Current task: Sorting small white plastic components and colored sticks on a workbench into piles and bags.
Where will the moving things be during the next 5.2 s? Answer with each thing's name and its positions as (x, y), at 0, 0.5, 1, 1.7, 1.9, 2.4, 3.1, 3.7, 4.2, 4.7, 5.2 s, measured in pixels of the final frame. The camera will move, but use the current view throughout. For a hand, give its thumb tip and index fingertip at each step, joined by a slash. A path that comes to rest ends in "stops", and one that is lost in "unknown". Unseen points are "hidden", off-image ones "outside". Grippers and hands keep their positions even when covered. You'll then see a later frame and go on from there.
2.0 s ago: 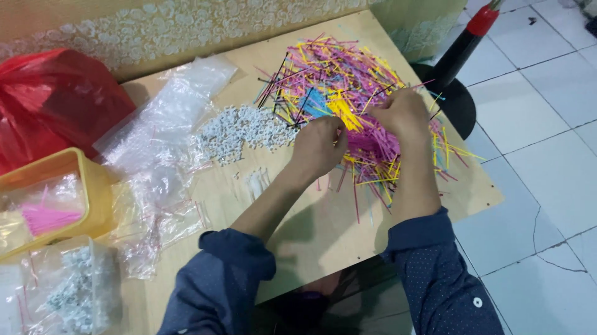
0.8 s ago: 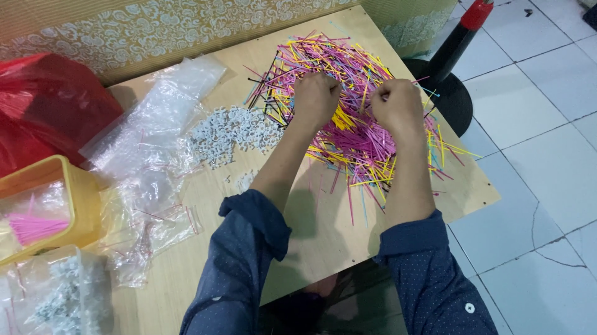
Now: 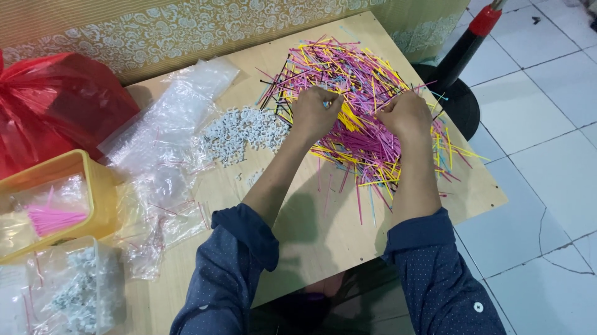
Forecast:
thin white plastic stick: hidden hidden hidden hidden (328, 109) (318, 109) (303, 109) (273, 186) (269, 185) stops
left hand: (342, 100)/(343, 100) (342, 112)/(344, 113) (341, 110)/(347, 111) (338, 108)/(346, 111) (330, 114)/(337, 119) (320, 120)/(326, 119) (298, 102)/(304, 99) (242, 183)/(243, 178) (247, 193)/(249, 185) (235, 176)/(237, 170) (246, 185)/(244, 182)
right hand: (379, 116)/(380, 118) (372, 113)/(372, 112) (366, 112)/(364, 111) (339, 91)/(339, 95) (328, 99)/(328, 105) (319, 103)/(317, 110) (301, 113)/(300, 121) (279, 178)/(283, 181) (273, 182)/(270, 179) (273, 176)/(269, 171) (267, 175)/(264, 170)

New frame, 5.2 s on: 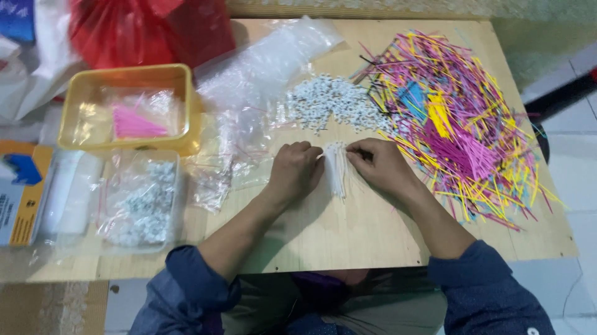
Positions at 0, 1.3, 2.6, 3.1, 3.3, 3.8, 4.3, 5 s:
clear plastic bag: hidden hidden (274, 54) (275, 52) (278, 42) (350, 38) (328, 70) (333, 99)
left hand: (320, 159)/(319, 156) (267, 130)/(246, 120) (272, 104)/(259, 98) (279, 88)/(252, 79) (277, 85)/(237, 64) (326, 107)/(295, 55) (311, 91)/(317, 97) (328, 129)/(330, 127)
right hand: (349, 157)/(346, 151) (349, 153)/(346, 148) (289, 66)/(306, 58) (307, 49)/(306, 50) (327, 35)/(323, 34) (407, 8)/(405, 10) (337, 109)/(338, 105) (349, 108)/(350, 126)

